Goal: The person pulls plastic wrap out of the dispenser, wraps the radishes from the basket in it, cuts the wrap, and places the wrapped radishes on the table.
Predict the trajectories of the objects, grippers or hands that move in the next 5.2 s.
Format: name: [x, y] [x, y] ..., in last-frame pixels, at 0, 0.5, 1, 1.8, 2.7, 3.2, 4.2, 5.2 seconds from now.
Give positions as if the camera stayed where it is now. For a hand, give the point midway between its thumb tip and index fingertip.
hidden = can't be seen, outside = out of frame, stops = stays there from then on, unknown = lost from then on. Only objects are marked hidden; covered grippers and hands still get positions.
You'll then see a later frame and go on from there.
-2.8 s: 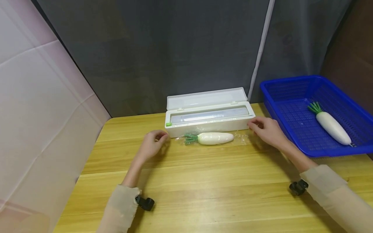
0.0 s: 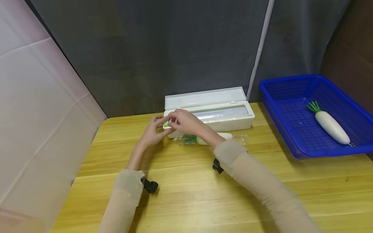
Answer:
right hand: [160, 123] [157, 124] [159, 124] [161, 124] [163, 124] [165, 123] [180, 122] [201, 119]

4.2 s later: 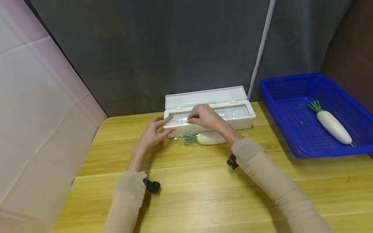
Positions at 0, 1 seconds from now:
right hand: [180, 121] [201, 119]

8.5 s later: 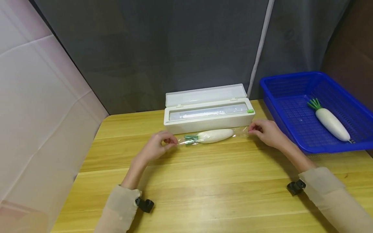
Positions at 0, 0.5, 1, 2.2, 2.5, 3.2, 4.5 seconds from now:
left hand: [169, 144] [170, 146] [171, 143] [177, 137] [177, 138] [177, 142] [179, 143]
right hand: [240, 131] [238, 135] [237, 135] [229, 136] [230, 135] [231, 130] [238, 130]

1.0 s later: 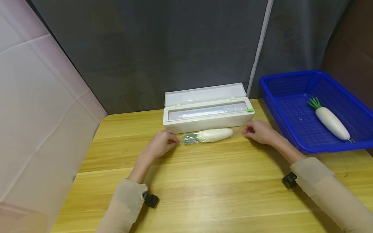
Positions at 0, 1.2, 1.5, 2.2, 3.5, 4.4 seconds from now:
left hand: [171, 143] [176, 137] [177, 138] [177, 142] stops
right hand: [236, 135] [229, 135] [229, 135] [231, 130] [237, 130] [236, 131]

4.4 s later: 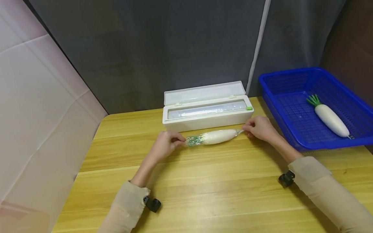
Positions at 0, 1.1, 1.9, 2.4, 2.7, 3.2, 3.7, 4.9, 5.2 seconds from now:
white radish with green leaves: [215, 137] [214, 137] [213, 131] [207, 119] [201, 114] [189, 110] [182, 107] [151, 113] [148, 115]
sheet of clear plastic wrap: [214, 137] [213, 137] [211, 131] [206, 119] [199, 113] [187, 109] [181, 106] [151, 112] [148, 115]
left hand: [177, 142] [182, 139] [179, 133] [176, 116] [182, 117] [184, 111] [176, 108] [145, 109] [141, 112]
right hand: [235, 130] [220, 134] [220, 132] [218, 123] [211, 121] [198, 124] [194, 125] [211, 119] [216, 116]

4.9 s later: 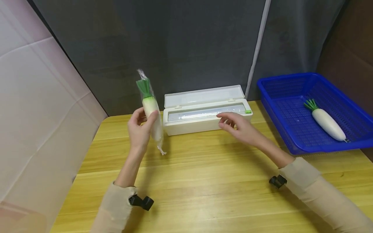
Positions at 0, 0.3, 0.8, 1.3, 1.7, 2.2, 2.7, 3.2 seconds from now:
white radish with green leaves: [152, 115] [148, 117] [140, 122] [130, 126] [124, 131] [122, 133] [122, 133] [123, 130]
sheet of clear plastic wrap: [152, 113] [148, 117] [140, 122] [130, 126] [124, 131] [122, 133] [122, 133] [124, 130]
left hand: [146, 111] [142, 113] [135, 119] [126, 125] [120, 132] [117, 135] [114, 133] [118, 126]
right hand: [210, 121] [216, 119] [221, 116] [225, 113] [227, 112] [230, 110] [232, 112] [232, 113]

